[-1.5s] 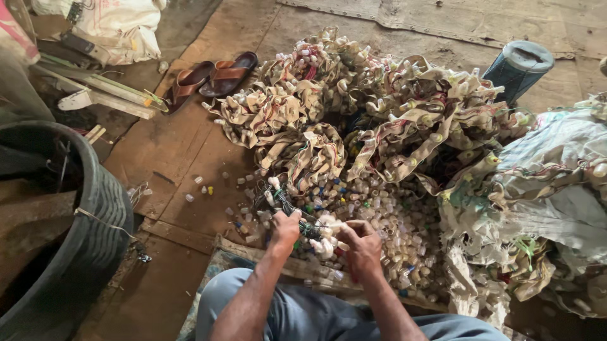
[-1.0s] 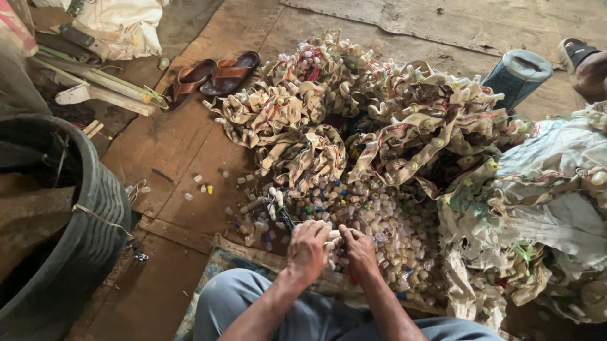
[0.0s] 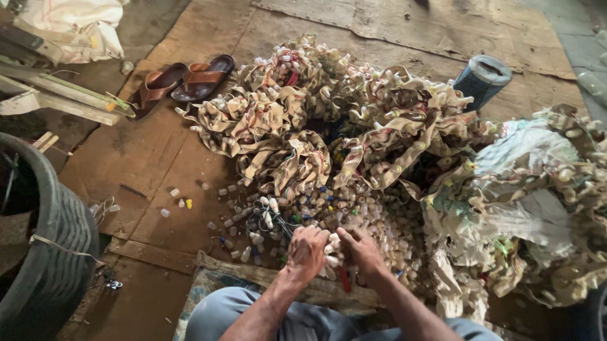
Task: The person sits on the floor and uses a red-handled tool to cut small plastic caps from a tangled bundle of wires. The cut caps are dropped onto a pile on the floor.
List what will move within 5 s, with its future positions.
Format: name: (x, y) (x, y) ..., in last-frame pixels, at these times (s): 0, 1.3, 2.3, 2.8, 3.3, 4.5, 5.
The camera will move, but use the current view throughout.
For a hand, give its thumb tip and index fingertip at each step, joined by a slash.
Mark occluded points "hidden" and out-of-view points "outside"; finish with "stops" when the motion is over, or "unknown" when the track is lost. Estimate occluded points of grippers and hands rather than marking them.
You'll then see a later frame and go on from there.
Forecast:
tangled wire bundle with white caps: (300, 235) (298, 235) (295, 245) (289, 242) (288, 240) (287, 241) (287, 251)
red-handled cutters: (344, 271) (344, 271) (360, 240) (363, 234) (334, 256) (341, 260) (348, 244)
left hand: (322, 245)/(327, 239) (326, 240)/(323, 219) (313, 231)/(311, 229) (307, 229)/(306, 227) (305, 223)/(303, 220) (306, 226)/(305, 222) (280, 214)/(279, 214)
right hand: (342, 233)/(341, 239) (339, 227)/(335, 232) (358, 242)/(352, 246) (360, 243)/(354, 248) (331, 271)/(334, 272) (332, 259)/(332, 269) (346, 251)/(342, 251)

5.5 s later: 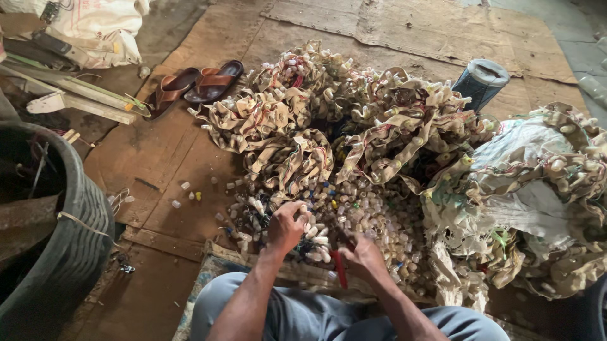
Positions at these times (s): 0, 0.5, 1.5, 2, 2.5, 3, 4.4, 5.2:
red-handled cutters: (342, 248) (340, 260) (340, 260) (340, 260) (340, 260) (340, 260) (334, 241) (329, 245)
left hand: (305, 212)/(304, 203) (326, 237)/(331, 216) (318, 235)/(321, 233) (320, 233)/(322, 235) (319, 234)/(323, 232) (325, 238)/(324, 220) (304, 214)/(303, 212) (307, 217)/(306, 217)
right hand: (340, 250)/(349, 242) (339, 224)/(333, 237) (337, 235)/(335, 223) (342, 227)/(341, 237) (336, 228)/(332, 230) (341, 227)/(337, 226) (336, 255)/(332, 260) (330, 257)/(329, 261)

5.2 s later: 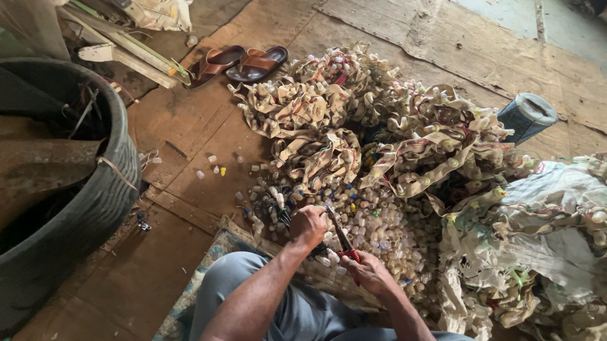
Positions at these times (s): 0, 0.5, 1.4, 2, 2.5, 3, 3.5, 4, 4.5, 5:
red-handled cutters: (345, 244) (345, 242) (363, 236) (355, 266) stops
left hand: (326, 213)/(324, 213) (326, 210)/(326, 208) (316, 215)/(309, 212) (333, 239)/(342, 215) (333, 239)/(338, 234) (332, 239)/(336, 235) (331, 241)/(340, 232) (341, 242)/(343, 230) (342, 239)/(340, 235) (332, 229)/(333, 229)
right hand: (342, 256)/(339, 261) (339, 251)/(343, 265) (357, 243)/(355, 246) (341, 239)/(340, 236) (350, 231)/(344, 233) (354, 229)/(348, 236) (366, 232)/(365, 223) (350, 233)/(346, 235) (354, 231)/(349, 235) (354, 269)/(360, 271)

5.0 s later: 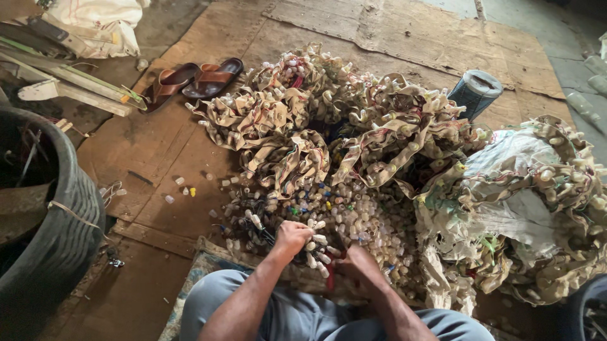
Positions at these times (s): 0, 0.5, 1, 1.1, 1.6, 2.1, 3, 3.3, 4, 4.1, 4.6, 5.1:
red-handled cutters: (336, 262) (355, 233) (339, 251) (339, 250) (331, 249) (349, 239) (343, 268) stops
left hand: (312, 232)/(313, 232) (307, 230)/(308, 230) (306, 224)/(304, 227) (307, 225)/(304, 228) (305, 222)/(302, 226) (308, 216)/(302, 235) (318, 240)/(326, 227) (320, 243)/(330, 229) (316, 241)/(326, 233) (317, 239)/(327, 233) (315, 242)/(325, 234) (315, 243)/(319, 234)
right hand: (339, 267)/(346, 268) (350, 244)/(353, 250) (343, 266)/(349, 265) (342, 265)/(347, 266) (322, 258)/(328, 263) (341, 242)/(346, 251) (336, 233)/(332, 235) (340, 228)/(338, 243) (337, 232)/(335, 237) (336, 234)/(333, 232) (349, 229)/(346, 220) (334, 235)/(330, 233)

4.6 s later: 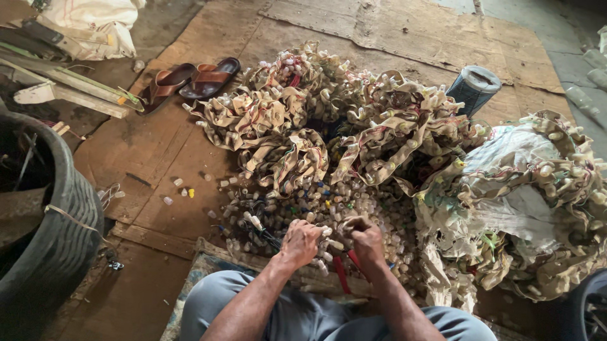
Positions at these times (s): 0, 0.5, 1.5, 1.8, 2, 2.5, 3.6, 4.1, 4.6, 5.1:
red-handled cutters: (344, 263) (344, 263) (344, 263) (344, 263) (342, 265) (352, 228) (335, 249) (350, 232) (343, 243) (344, 262)
left hand: (312, 241)/(322, 233) (313, 243)/(316, 233) (321, 244)/(320, 240) (318, 230)/(314, 233) (313, 230)/(320, 229) (307, 224)/(305, 229) (305, 225)/(303, 229) (308, 227)/(305, 232) (320, 231)/(311, 221) (319, 241)/(321, 234)
right hand: (346, 228)/(342, 219) (331, 234)/(327, 232) (332, 227)/(329, 238) (341, 248)/(346, 255) (347, 256)/(352, 255) (348, 234)/(348, 239) (338, 265)/(341, 260) (341, 234)/(345, 246) (340, 248)/(341, 259) (326, 235)/(327, 231)

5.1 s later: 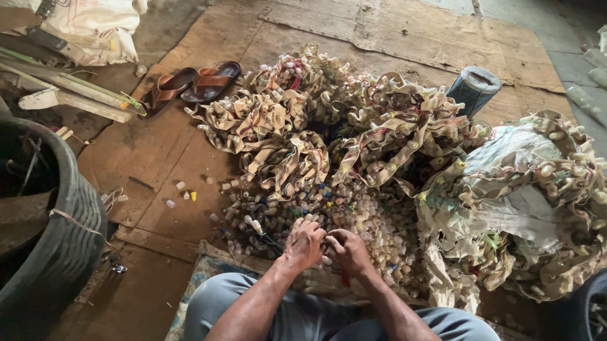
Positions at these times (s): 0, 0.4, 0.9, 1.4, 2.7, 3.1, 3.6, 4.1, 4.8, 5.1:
tangled wire bundle with white caps: (292, 246) (296, 245) (295, 247) (295, 245) (296, 245) (294, 245) (289, 245) (278, 247) stops
red-handled cutters: (345, 269) (345, 269) (345, 269) (345, 269) (345, 269) (346, 261) (344, 254) (335, 237) (330, 249) (329, 246)
left hand: (321, 243)/(322, 236) (320, 246)/(324, 229) (318, 239)/(325, 233) (318, 236)/(323, 231) (329, 235)/(327, 230) (316, 223)/(315, 225) (309, 219)/(308, 223) (301, 220)/(297, 220) stops
right hand: (328, 238)/(328, 233) (346, 221)/(343, 233) (338, 237)/(338, 220) (339, 235)/(336, 225) (337, 229)/(334, 224) (353, 249)/(358, 248) (352, 249)/(353, 249) (341, 262)/(336, 257) (336, 269)/(331, 262) (332, 262)/(333, 258)

